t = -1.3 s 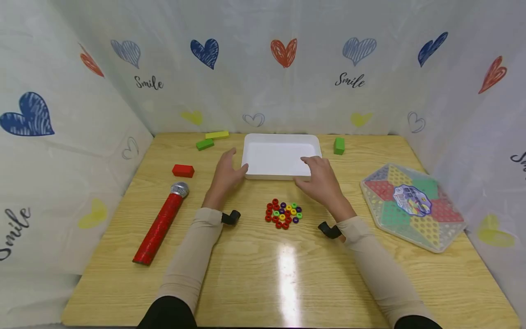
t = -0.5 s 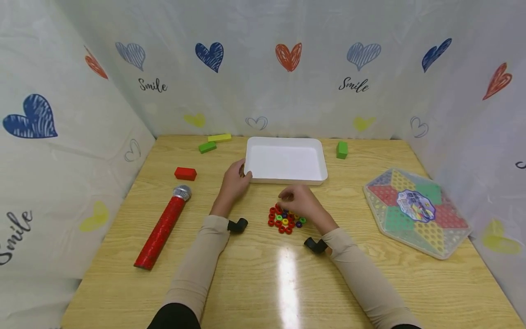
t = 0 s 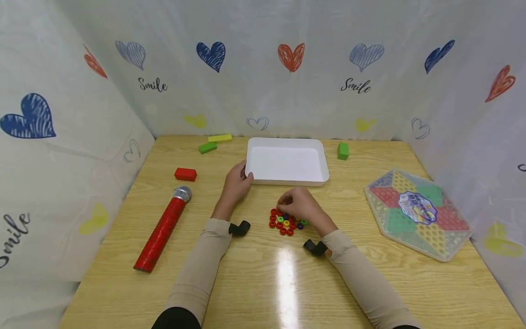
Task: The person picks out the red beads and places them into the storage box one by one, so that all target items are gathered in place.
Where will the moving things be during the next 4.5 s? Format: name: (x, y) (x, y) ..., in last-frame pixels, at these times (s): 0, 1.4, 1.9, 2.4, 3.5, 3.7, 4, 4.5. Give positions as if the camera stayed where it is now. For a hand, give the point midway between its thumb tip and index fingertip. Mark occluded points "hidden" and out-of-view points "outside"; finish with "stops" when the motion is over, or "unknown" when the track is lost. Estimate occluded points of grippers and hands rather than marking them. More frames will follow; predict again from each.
red bead: (279, 207) (289, 171) (288, 164) (286, 163) hidden hidden (287, 164) (287, 164)
right hand: (275, 209) (285, 175) (286, 166) (285, 164) (281, 165) (278, 170) (273, 184) (271, 209)

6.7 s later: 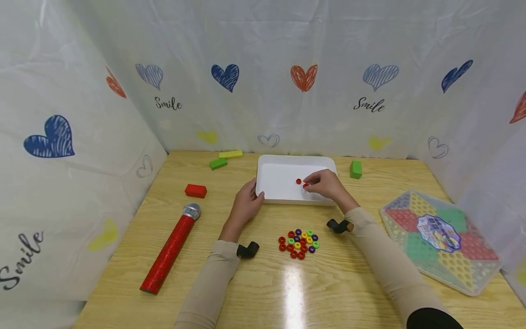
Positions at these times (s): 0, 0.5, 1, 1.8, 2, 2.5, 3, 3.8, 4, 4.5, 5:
red bead: (291, 234) (291, 234) (291, 234) (291, 234) (291, 234) (291, 234) (291, 232) (288, 216) (288, 211) (287, 196) (285, 192)
right hand: (303, 187) (302, 190) (301, 187) (291, 218) (289, 225) (288, 234) (286, 235) (285, 220) (285, 214) (284, 198) (281, 193)

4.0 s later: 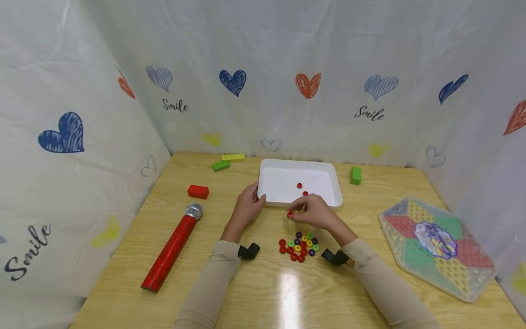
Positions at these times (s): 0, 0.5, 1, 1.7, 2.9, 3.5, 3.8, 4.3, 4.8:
red bead: (290, 213) (289, 199) (287, 195) stops
right hand: (287, 216) (286, 201) (283, 196) (282, 197) (283, 194) (280, 210) (277, 226) (278, 238) (276, 243)

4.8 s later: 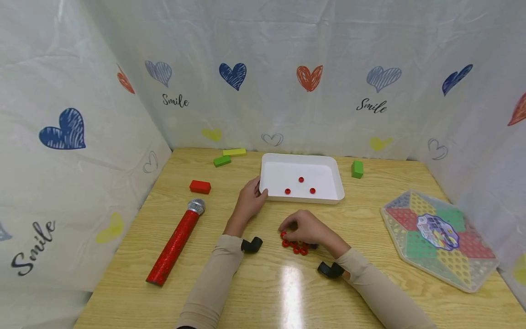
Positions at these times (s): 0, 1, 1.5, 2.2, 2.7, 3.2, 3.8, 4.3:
red bead: (284, 235) (287, 215) (291, 199) (295, 189) stops
right hand: (278, 237) (284, 217) (287, 201) (292, 187) stops

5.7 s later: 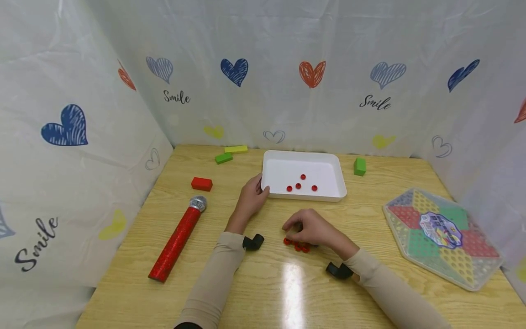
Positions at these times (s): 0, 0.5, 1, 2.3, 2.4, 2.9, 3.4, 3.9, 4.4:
red bead: (287, 241) (287, 240) (286, 238) (292, 181) (292, 179) (289, 173) (288, 173) (286, 178) (286, 179)
right hand: (283, 237) (281, 242) (281, 241) (289, 182) (289, 180) (286, 174) (284, 174) (284, 179) (283, 179)

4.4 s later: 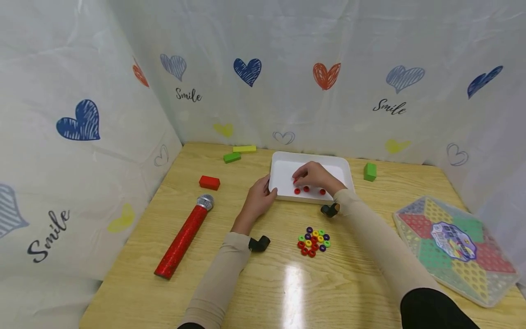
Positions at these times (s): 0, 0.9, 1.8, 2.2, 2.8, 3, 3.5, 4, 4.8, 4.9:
red bead: (301, 245) (301, 245) (301, 245) (301, 245) (301, 244) (301, 244) (300, 245) (300, 240) (314, 205) (315, 200)
right hand: (292, 181) (299, 189) (296, 229) (297, 241) (298, 245) (297, 246) (295, 247) (297, 242) (311, 207) (313, 203)

